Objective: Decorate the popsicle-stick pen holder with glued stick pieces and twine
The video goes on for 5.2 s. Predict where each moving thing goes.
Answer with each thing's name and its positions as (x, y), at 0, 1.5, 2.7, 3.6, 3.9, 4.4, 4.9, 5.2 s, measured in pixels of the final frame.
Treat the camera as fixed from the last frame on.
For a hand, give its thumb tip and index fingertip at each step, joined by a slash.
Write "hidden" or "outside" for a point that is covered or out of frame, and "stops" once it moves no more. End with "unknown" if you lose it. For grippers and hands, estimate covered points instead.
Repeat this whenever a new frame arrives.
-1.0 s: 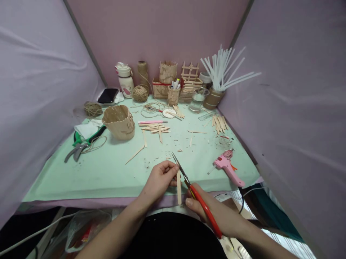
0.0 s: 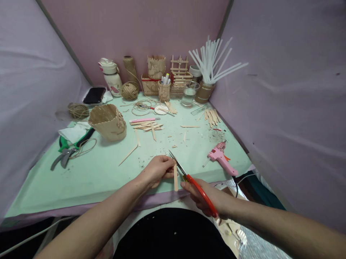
red and yellow scissors: (191, 181) (189, 177) (202, 154) (192, 183) (193, 183) (192, 184) (192, 183) (192, 180)
wooden popsicle stick: (176, 177) (174, 176) (175, 167) (176, 175) (177, 178) stops
left hand: (179, 161)/(176, 165) (179, 163)/(177, 166) (169, 167)/(163, 169) (180, 162)/(177, 163) (181, 162)/(178, 166) (183, 165)/(180, 169) stops
right hand: (177, 181)/(188, 190) (177, 175)/(185, 185) (185, 159)/(194, 160) (183, 192)/(190, 191) (182, 191)/(190, 192) (181, 191)/(190, 197) (180, 183)/(192, 194) (180, 181)/(192, 192)

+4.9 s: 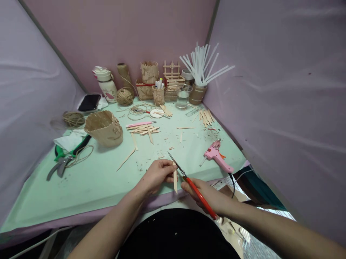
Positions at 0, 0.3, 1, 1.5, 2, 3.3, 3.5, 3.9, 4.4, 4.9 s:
red and yellow scissors: (190, 182) (189, 179) (190, 180) (195, 169) (192, 168) (192, 170) (192, 170) (188, 179) (188, 183) (190, 183)
wooden popsicle stick: (175, 178) (175, 178) (174, 176) (168, 161) (149, 140) hidden hidden (137, 145) stops
wooden popsicle stick: hidden hidden hidden hidden hidden (168, 119) (168, 150) (168, 168) (173, 175) (176, 181)
left hand: (182, 165)/(178, 171) (181, 166)/(177, 171) (181, 165)/(175, 170) (170, 157)/(167, 153) (149, 143)/(150, 141) (172, 112)/(171, 114) (172, 138)/(170, 143) (172, 158)/(172, 161) (176, 165)/(174, 171) (180, 164)/(179, 171)
right hand: (178, 183)/(190, 193) (178, 181)/(190, 191) (180, 176)/(191, 190) (192, 166)/(193, 182) (189, 166)/(190, 180) unknown

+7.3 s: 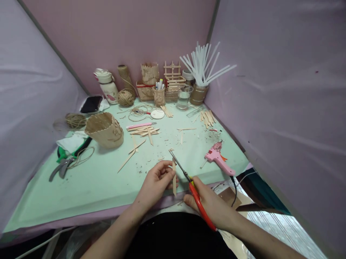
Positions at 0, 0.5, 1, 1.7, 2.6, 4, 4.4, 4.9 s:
red and yellow scissors: (192, 186) (190, 188) (192, 189) (196, 186) (192, 170) (193, 164) stops
wooden popsicle stick: (174, 178) (174, 179) (175, 183) (164, 179) (126, 147) hidden hidden hidden
left hand: (178, 170)/(176, 167) (177, 172)/(175, 170) (180, 174)/(178, 172) (169, 169)/(168, 167) (128, 145)/(134, 141) (171, 98)/(173, 98) (171, 105)/(170, 105) (172, 100)/(170, 103)
right hand: (183, 195)/(192, 193) (181, 199)/(190, 194) (183, 191)/(193, 198) (189, 186)/(195, 198) (190, 168)/(187, 183) (195, 162)/(188, 176) stops

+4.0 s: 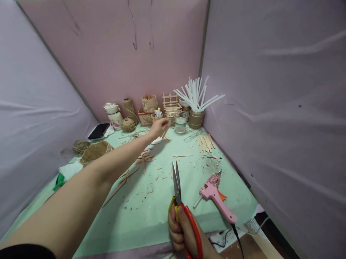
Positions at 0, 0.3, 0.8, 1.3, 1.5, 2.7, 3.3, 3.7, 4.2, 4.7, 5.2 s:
red and yellow scissors: (180, 206) (180, 205) (180, 204) (179, 229) (179, 239) (177, 245) (176, 244) (176, 241) (179, 236) (193, 209) (187, 201)
wooden popsicle stick: (165, 132) (163, 136) (163, 130) (141, 212) (147, 225) (155, 235) (156, 238) (158, 236) (154, 234) (157, 227) (162, 241)
left hand: (167, 125)/(170, 125) (168, 131)/(167, 132) (168, 127)/(166, 130) (146, 195)/(148, 193) (151, 212)/(152, 208) (161, 214)/(161, 216) (165, 216)/(165, 219) (166, 214)/(166, 215) (160, 212)/(157, 213) (150, 216)/(146, 215) (163, 240)/(165, 230)

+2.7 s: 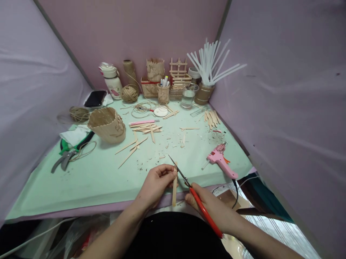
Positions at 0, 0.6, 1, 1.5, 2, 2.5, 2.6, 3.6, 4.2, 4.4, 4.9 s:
red and yellow scissors: (192, 191) (193, 190) (192, 189) (196, 185) (209, 166) (204, 160) (196, 162) (192, 192) (193, 190) (192, 186) (192, 183)
wooden popsicle stick: (175, 186) (176, 187) (178, 186) (175, 185) (178, 180) (183, 189) (180, 195) (177, 183) (178, 184) (178, 183) (178, 177)
left hand: (179, 171)/(178, 173) (183, 172)/(182, 175) (184, 171)/(182, 172) (179, 169)/(174, 170) (171, 171)/(165, 172) (184, 187)/(183, 182) (188, 183)/(186, 184) (182, 170)/(178, 174) (183, 167)/(181, 173) (184, 167)/(181, 172) (184, 165)/(180, 171)
right hand: (183, 197)/(192, 201) (182, 191)/(191, 201) (181, 187)/(190, 199) (185, 184)/(195, 198) (190, 171)/(198, 175) (188, 168)/(196, 167) (184, 170)/(194, 169) (183, 201)/(191, 201) (181, 191)/(191, 200) (179, 189)/(192, 197) (180, 181)/(190, 195)

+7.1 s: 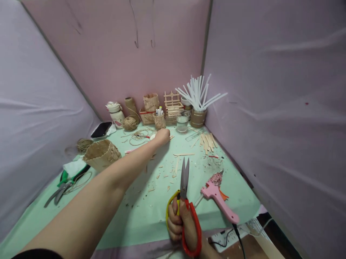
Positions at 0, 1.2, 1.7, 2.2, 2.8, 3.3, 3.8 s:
red and yellow scissors: (184, 202) (183, 208) (190, 187) (179, 142) (173, 148) (155, 155) (155, 155)
wooden popsicle stick: (171, 137) (146, 154) (142, 179) (143, 169) (145, 157) stops
left hand: (168, 139)/(169, 137) (150, 150)/(151, 146) (144, 170)/(146, 166) unknown
right hand: (184, 200)/(178, 215) (184, 203)/(179, 217) (179, 190)/(193, 194) (182, 145)/(186, 145) (176, 141)/(176, 140) (173, 179)/(179, 183) (152, 201)/(157, 198)

